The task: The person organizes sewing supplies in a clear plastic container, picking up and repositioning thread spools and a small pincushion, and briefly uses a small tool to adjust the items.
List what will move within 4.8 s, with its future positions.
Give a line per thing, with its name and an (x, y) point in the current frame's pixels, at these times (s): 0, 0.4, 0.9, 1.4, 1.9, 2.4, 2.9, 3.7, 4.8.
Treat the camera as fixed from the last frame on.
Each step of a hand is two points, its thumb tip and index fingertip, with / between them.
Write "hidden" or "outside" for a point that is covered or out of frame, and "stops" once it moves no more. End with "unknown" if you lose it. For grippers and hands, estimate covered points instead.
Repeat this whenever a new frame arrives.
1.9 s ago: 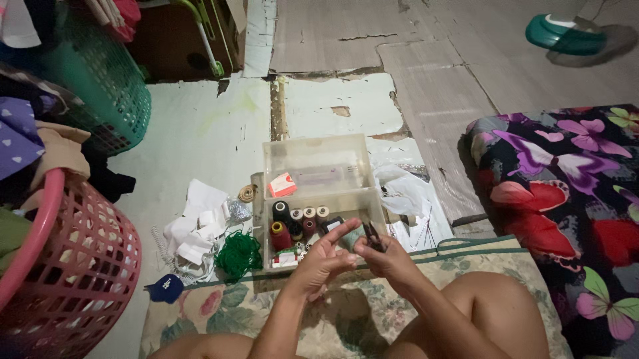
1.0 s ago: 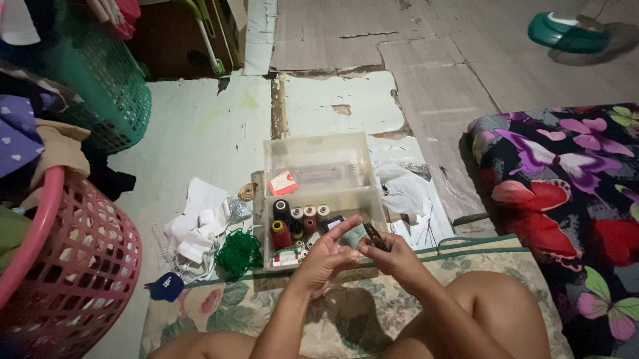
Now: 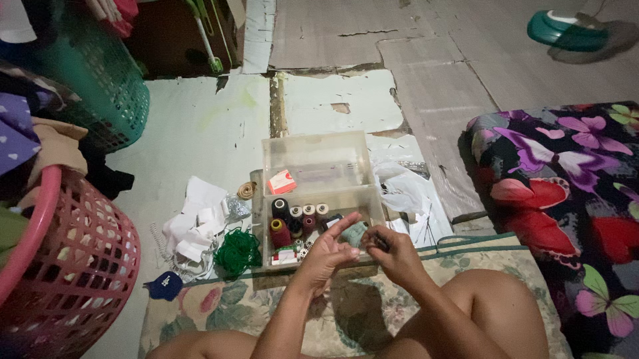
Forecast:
small black thread snips: (378, 241) (375, 238) (375, 239) (374, 241) (373, 244) (378, 236) (402, 216) (356, 213) (387, 231)
left hand: (359, 253)/(357, 217) (363, 261)/(361, 221) (358, 254)/(353, 211) (362, 259)/(358, 216) (362, 264)/(357, 216) (366, 263)/(358, 216) (345, 273)/(349, 261) (350, 325)/(353, 318) (352, 220)/(347, 223)
right hand: (369, 250)/(368, 247) (363, 248)/(363, 249) (372, 243)/(363, 255) (368, 248)/(363, 260) (362, 252)/(359, 254) (372, 249)/(367, 247) (388, 222)/(386, 219) (355, 216)/(355, 213) (386, 224)/(378, 234)

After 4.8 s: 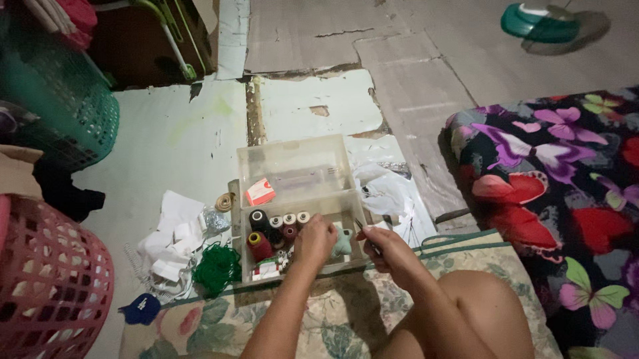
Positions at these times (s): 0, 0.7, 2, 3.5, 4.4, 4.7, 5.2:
small black thread snips: (368, 237) (347, 260) (347, 278) (359, 251) (360, 227) (346, 224) (342, 233)
left hand: (334, 227)/(329, 230) (296, 239)/(292, 239) (313, 242)/(319, 242) (310, 245)/(311, 246) (309, 241)/(313, 243) (332, 296)/(330, 299) (324, 324)/(323, 316)
right hand: (368, 230)/(360, 241) (345, 261)/(335, 275) (356, 261)/(340, 288) (340, 250)/(344, 252) (345, 235)/(343, 231) (347, 230)/(353, 229) (348, 235)/(351, 235)

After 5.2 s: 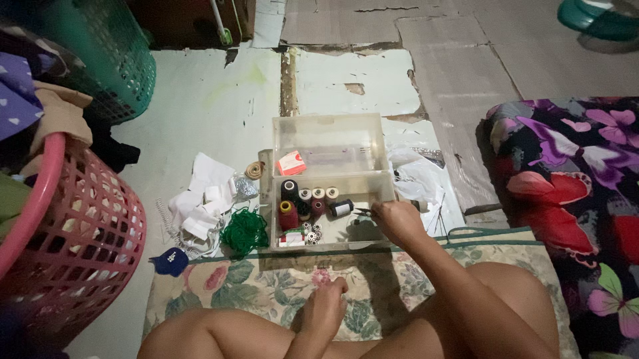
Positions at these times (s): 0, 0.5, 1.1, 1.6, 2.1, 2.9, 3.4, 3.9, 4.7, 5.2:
pale green star-shaped pincushion: (363, 227) (363, 227) (363, 227) (363, 227) (369, 223) (378, 217) (359, 219) stops
small black thread snips: (367, 212) (374, 212) (428, 212) (418, 219) (416, 207) (425, 200) (379, 218) (370, 220) stops
left hand: (341, 297)/(341, 290) (334, 296)/(334, 298) (345, 305)/(351, 292) (251, 276)/(244, 283) (375, 221)/(376, 215) (366, 209)/(364, 209) (352, 210)/(347, 210) stops
right hand: (373, 215)/(376, 215) (380, 220)/(373, 214) (422, 210)/(419, 205) (415, 228)/(418, 227) (412, 212)/(413, 211) (418, 200)/(420, 201) (377, 224)/(385, 216) (370, 228)/(376, 221) stops

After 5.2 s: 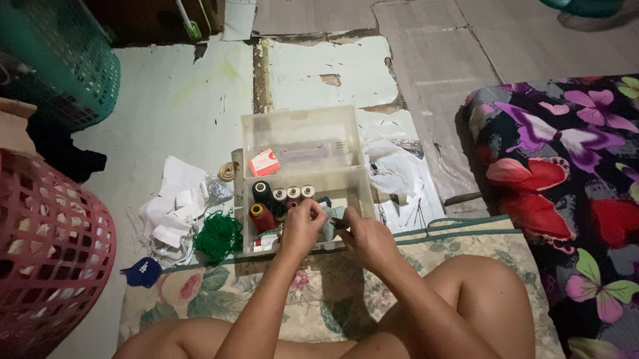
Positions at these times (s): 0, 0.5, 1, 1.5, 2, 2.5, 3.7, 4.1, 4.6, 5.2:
pale green star-shaped pincushion: (332, 221) (331, 204) (342, 194) (344, 192) (341, 196) (339, 197) (337, 205) (338, 209) (350, 224) (352, 227)
small black thread snips: (340, 224) (369, 206) (365, 204) (373, 198) (370, 201) (367, 206) (370, 207) (374, 197) (368, 199) (361, 203)
left hand: (325, 212)/(319, 213) (312, 200)/(313, 204) (331, 200)/(325, 201) (333, 198)/(325, 182) (342, 201)/(321, 189) (340, 202)/(321, 190) (330, 213)/(322, 194) (332, 220)/(327, 198) (334, 236)/(344, 212) (345, 238)/(344, 215)
right hand: (339, 233)/(351, 223) (353, 205)/(357, 200) (350, 208)/(353, 202) (362, 198)/(358, 208) (359, 203)/(355, 209) (356, 205)/(352, 203) (358, 216)/(351, 199) (363, 206)/(354, 199) (356, 208)/(352, 210) (354, 211)/(352, 219)

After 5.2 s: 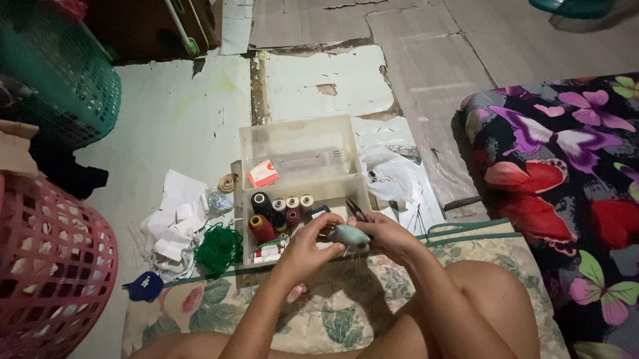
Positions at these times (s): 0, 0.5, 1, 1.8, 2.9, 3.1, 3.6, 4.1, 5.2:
pale green star-shaped pincushion: (349, 236) (353, 235) (339, 251) (326, 213) (324, 204) (330, 206) (311, 205) (315, 199) (323, 202)
small black thread snips: (357, 212) (360, 209) (378, 197) (386, 191) (370, 206) (371, 205) (365, 206) (346, 214) (353, 218)
left hand: (341, 248)/(340, 225) (342, 242)/(340, 222) (325, 260)/(325, 237) (320, 217)/(316, 208) (328, 215)/(313, 196) (333, 219)/(319, 199) (309, 212)/(300, 204) (315, 210)/(303, 196) (317, 206)/(317, 199)
right hand: (350, 221)/(349, 228) (354, 215)/(354, 223) (371, 200)/(367, 210) (378, 196)/(376, 198) (351, 217)/(358, 214) (354, 218)/(360, 215) (369, 197)/(360, 211) (350, 209)/(345, 225) (354, 205)/(350, 226)

